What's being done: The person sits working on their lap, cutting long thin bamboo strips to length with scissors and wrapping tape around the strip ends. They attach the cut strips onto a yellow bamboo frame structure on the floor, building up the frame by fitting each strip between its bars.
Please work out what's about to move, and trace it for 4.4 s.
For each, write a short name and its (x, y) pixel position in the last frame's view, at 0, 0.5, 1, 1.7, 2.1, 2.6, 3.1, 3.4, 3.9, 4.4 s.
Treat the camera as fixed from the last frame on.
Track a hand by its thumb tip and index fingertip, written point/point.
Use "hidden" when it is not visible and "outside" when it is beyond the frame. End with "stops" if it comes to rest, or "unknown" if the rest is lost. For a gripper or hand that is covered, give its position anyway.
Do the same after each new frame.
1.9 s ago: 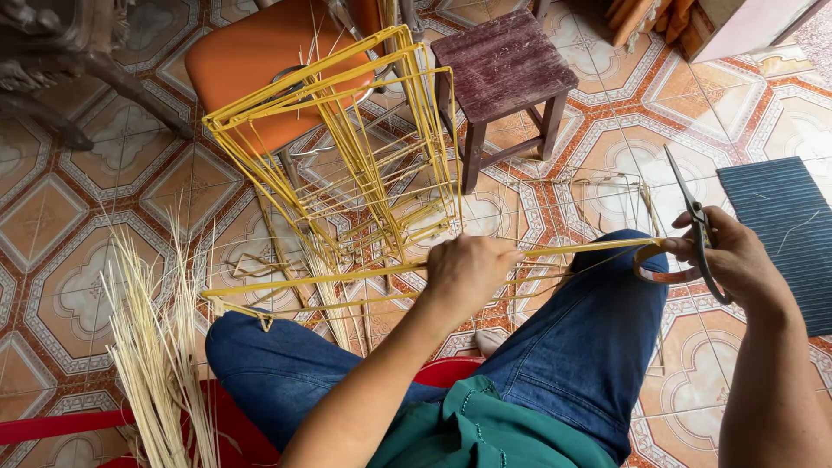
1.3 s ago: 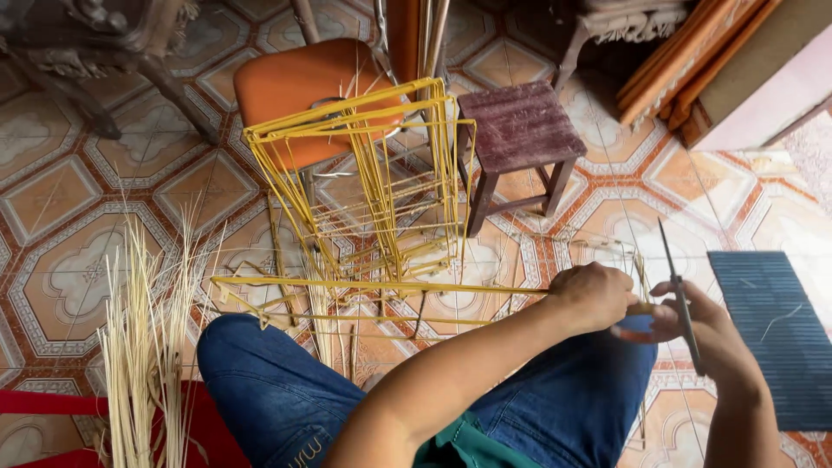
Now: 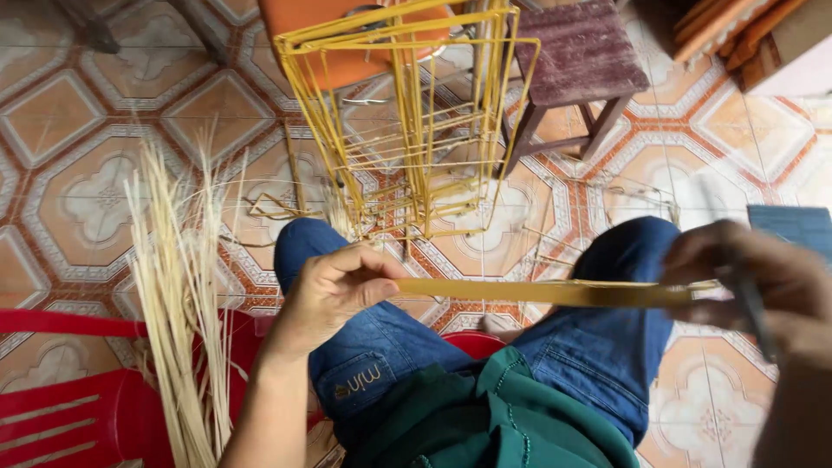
metal scissors: (737, 276) (740, 249) (725, 244) (771, 255) outside (683, 351) (642, 303) (653, 307) (632, 278) (527, 203)
roll of yellow tape: (637, 298) (690, 297) (684, 296) (687, 277) (707, 268) (708, 249) (709, 257) (702, 221) (532, 23) (265, 193)
yellow-taped rectangular bamboo frame: (533, 289) (493, 289) (498, 284) (496, 278) (491, 273) (501, 269) (504, 267) (501, 265) (501, 268) (501, 246)
left hand: (391, 289)/(398, 277) (406, 270)/(401, 262) (574, 274)/(584, 250) (641, 286)/(689, 255) (643, 286)/(662, 268) (650, 270)/(670, 254) (648, 272)/(667, 263) (648, 256)/(661, 238) (543, 112)/(538, 89) (306, 242)/(296, 227)
right hand: (691, 312)/(677, 264) (700, 283)/(710, 262) (685, 283)/(697, 260) (712, 298)/(729, 260) (803, 344)/outside (656, 402)/(671, 347) (620, 356)/(631, 278) (629, 356)/(640, 291) (623, 279)/(638, 243) (538, 209)/(538, 179)

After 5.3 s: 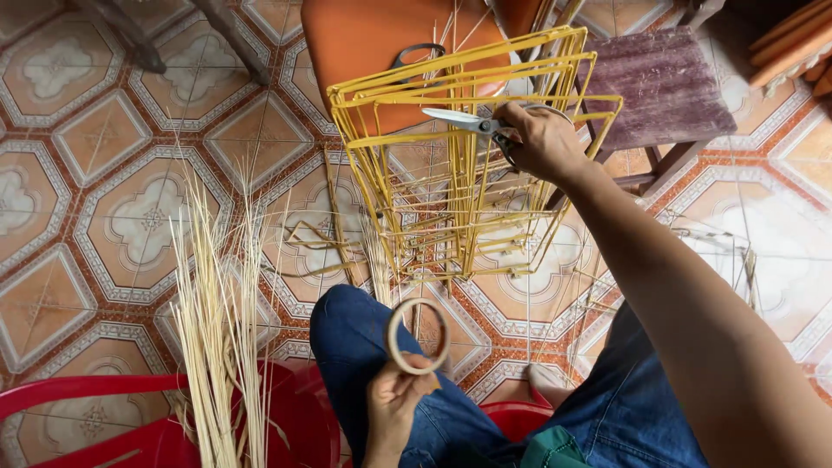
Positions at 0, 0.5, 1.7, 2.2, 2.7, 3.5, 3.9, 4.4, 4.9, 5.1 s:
metal scissors: (489, 127) (790, 231) (708, 338) hidden hidden (650, 266) (631, 250) (636, 260) (629, 252) (623, 247)
roll of yellow tape: (417, 337) (441, 343) (408, 342) (413, 312) (224, 289) (290, 307) (291, 278) (330, 317) (306, 278) (314, 249)
yellow-taped rectangular bamboo frame: (465, 189) (466, 158) hidden hidden hidden hidden hidden hidden hidden hidden
bare rectangular bamboo frame: hidden (745, 248) (732, 306) hidden hidden (540, 227) (533, 221) (536, 240) (522, 236) (536, 223)
left hand: (425, 373)/(423, 364) (433, 384)/(434, 368) (398, 379)/(404, 359) (415, 360)/(416, 340) (272, 313)/(257, 298) (321, 320)/(312, 314) (310, 296)/(303, 292) (347, 324)/(338, 321) (319, 316)/(313, 312) (324, 286)/(321, 281)
right hand: (505, 134)/(504, 115) (763, 239)/(772, 231) (689, 332)/(696, 334) unknown

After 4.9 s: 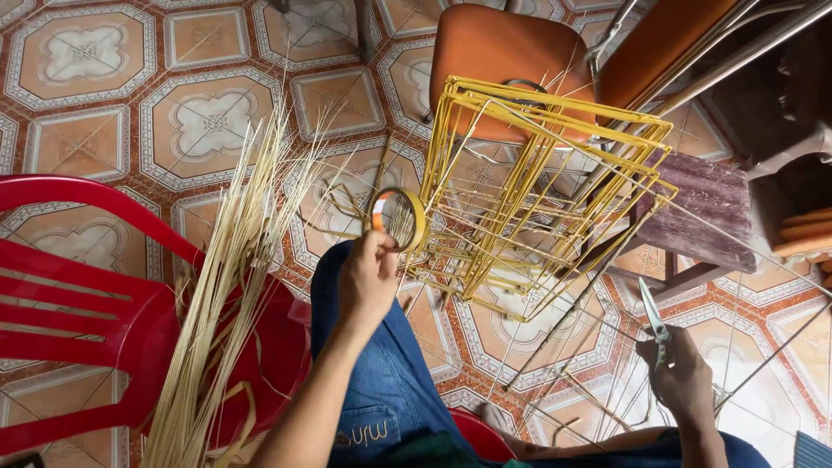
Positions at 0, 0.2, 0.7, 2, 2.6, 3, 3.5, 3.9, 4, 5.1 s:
metal scissors: (660, 334) (656, 329) (660, 309) (477, 230) (497, 244) (789, 408) (744, 392) (721, 379) stops
roll of yellow tape: (395, 220) (413, 200) (439, 223) (448, 240) (463, 249) (739, 416) (713, 407) (698, 402) stops
bare rectangular bamboo frame: (585, 273) (586, 276) (575, 271) (556, 268) (566, 279) (543, 282) (538, 285) (550, 300) (547, 300) (533, 302)
left hand: (389, 256)/(387, 249) (405, 234)/(403, 228) (426, 257)/(425, 250) (399, 196)/(413, 192) (415, 213)/(413, 204) (408, 208)/(404, 199) (406, 211)/(400, 204) (460, 232)/(468, 225) (487, 252)/(497, 253) (676, 392)/(680, 389)
right hand: (646, 346)/(654, 338) (645, 339)/(652, 331) (631, 323)/(645, 317) (456, 242)/(459, 226) (481, 262)/(483, 243) (746, 418)/(759, 396) (712, 397)/(749, 403) (708, 393)/(727, 389) (710, 394)/(725, 386) (698, 394)/(710, 384)

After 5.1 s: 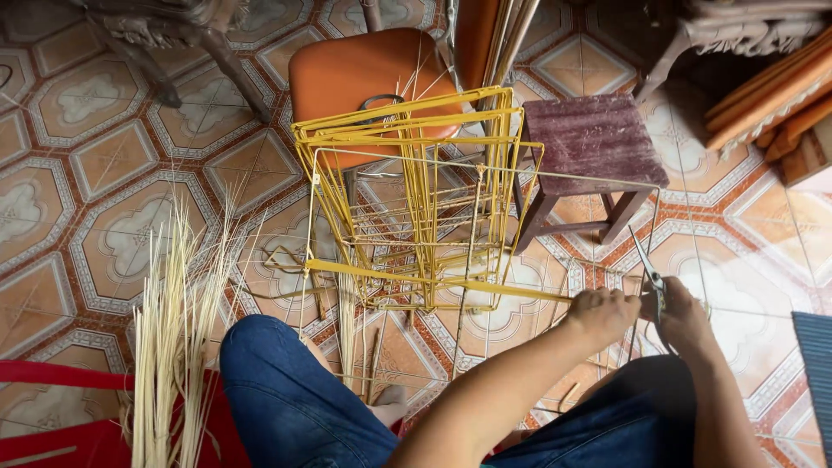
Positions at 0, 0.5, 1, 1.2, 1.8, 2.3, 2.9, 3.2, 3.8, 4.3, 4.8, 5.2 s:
metal scissors: (657, 283) (768, 316) (784, 381) (598, 375) (583, 426) (524, 379) (533, 437) outside outside (702, 447) (649, 370) (436, 252)
roll of yellow tape: (642, 306) (721, 317) (656, 332) (582, 400) (541, 421) (459, 463) (482, 442) outside (692, 465) (620, 447) (582, 387) (369, 305)
bare rectangular bamboo frame: (471, 279) (468, 282) (520, 354) (460, 393) (369, 422) (219, 462) (390, 403) (396, 406) (438, 405) (432, 391) (362, 376) (390, 346)
left hand: (621, 309)/(626, 305) (675, 308)/(696, 308) (578, 373)/(573, 394) (519, 455)/(512, 442) outside/(481, 430) outside/(402, 457) (418, 424)/(435, 412) (423, 437)/(431, 425) (426, 419)/(433, 409) (540, 463)/(548, 447) (532, 415)/(509, 410) (301, 258)/(310, 280)
right hand: (641, 303)/(649, 289) (732, 322)/(743, 309) (695, 389)/(713, 320) (619, 402)/(585, 372) outside/(516, 410) outside/(465, 399) outside/(502, 417) outside outside/(724, 460) outside/(656, 440) (626, 401)/(607, 370) (408, 304)/(409, 278)

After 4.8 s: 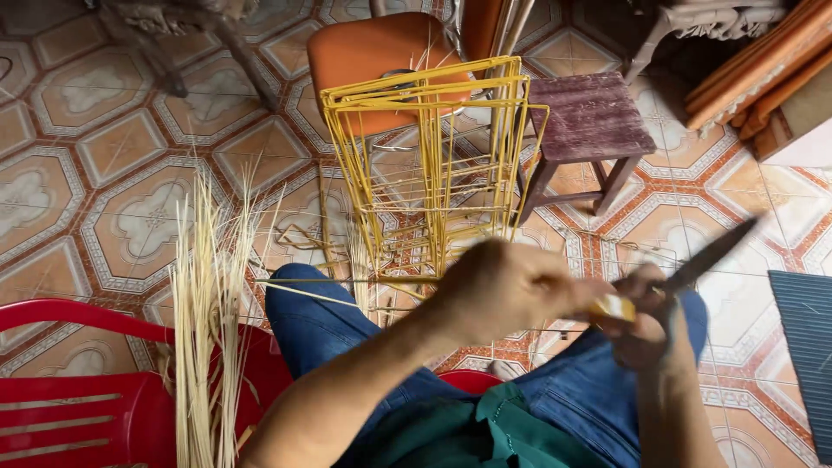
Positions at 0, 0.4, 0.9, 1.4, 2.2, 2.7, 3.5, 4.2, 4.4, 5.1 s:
metal scissors: (673, 286) (490, 185) (410, 196) (411, 208) (419, 211) (682, 243) (780, 276) (721, 268) (739, 270) (806, 278)
roll of yellow tape: (614, 309) (430, 236) (376, 235) (377, 254) (385, 253) (606, 276) (739, 305) (703, 305) (786, 336) (762, 313)
bare rectangular bamboo frame: (435, 289) (449, 274) (473, 292) (483, 302) (489, 300) (476, 284) (471, 295) (490, 284) (489, 286) (481, 282)
left hand: (594, 297)/(567, 307) (366, 198)/(370, 222) (322, 214)/(334, 234) (312, 229)/(331, 240) (322, 234)/(332, 248) (295, 247)/(306, 251) (270, 248)/(280, 262) (335, 257)/(341, 236) (340, 255)/(347, 242) (323, 247)/(329, 238)
right hand: (656, 313)/(635, 295) (467, 231)/(464, 212) (394, 225)/(394, 210) (396, 230)/(392, 219) (406, 237)/(402, 223) (641, 275)/(642, 253) (741, 292)/(755, 281) (709, 292)/(724, 276) (732, 290)/(740, 276) (768, 295)/(779, 279)

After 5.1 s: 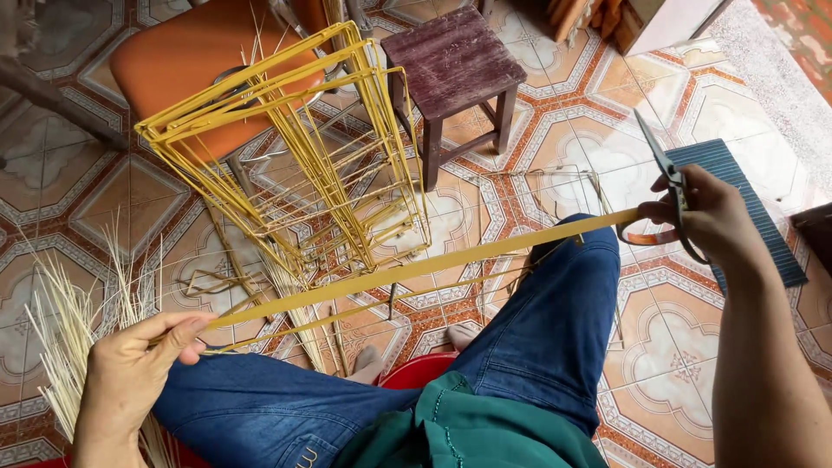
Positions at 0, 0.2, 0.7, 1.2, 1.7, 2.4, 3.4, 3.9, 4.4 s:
metal scissors: (675, 181) (652, 182) (610, 194) (616, 191) (616, 191) (619, 193) (573, 204) (455, 224) hidden
roll of yellow tape: (650, 225) (632, 228) (612, 235) (612, 236) (615, 236) (613, 236) (489, 270) (405, 299) (676, 200)
bare rectangular bamboo frame: (394, 289) (394, 284) (394, 279) (393, 281) (391, 276) (388, 280) (394, 309) (411, 316) (384, 320)
left hand: (199, 325)/(204, 311) (198, 328)/(205, 313) (342, 291)/(346, 266) (398, 278)/(385, 275) (408, 260)/(414, 246) (550, 236)/(565, 210) (342, 267)/(354, 285) (275, 333)/(296, 331) (252, 357)/(261, 359)
right hand: (650, 206)/(655, 189) (626, 209)/(636, 195) (603, 221)/(608, 206) (606, 222)/(614, 205) (598, 221)/(607, 206) (608, 225)/(606, 209) (550, 275)/(536, 215) (453, 289)/(428, 237) (721, 182)/(722, 168)

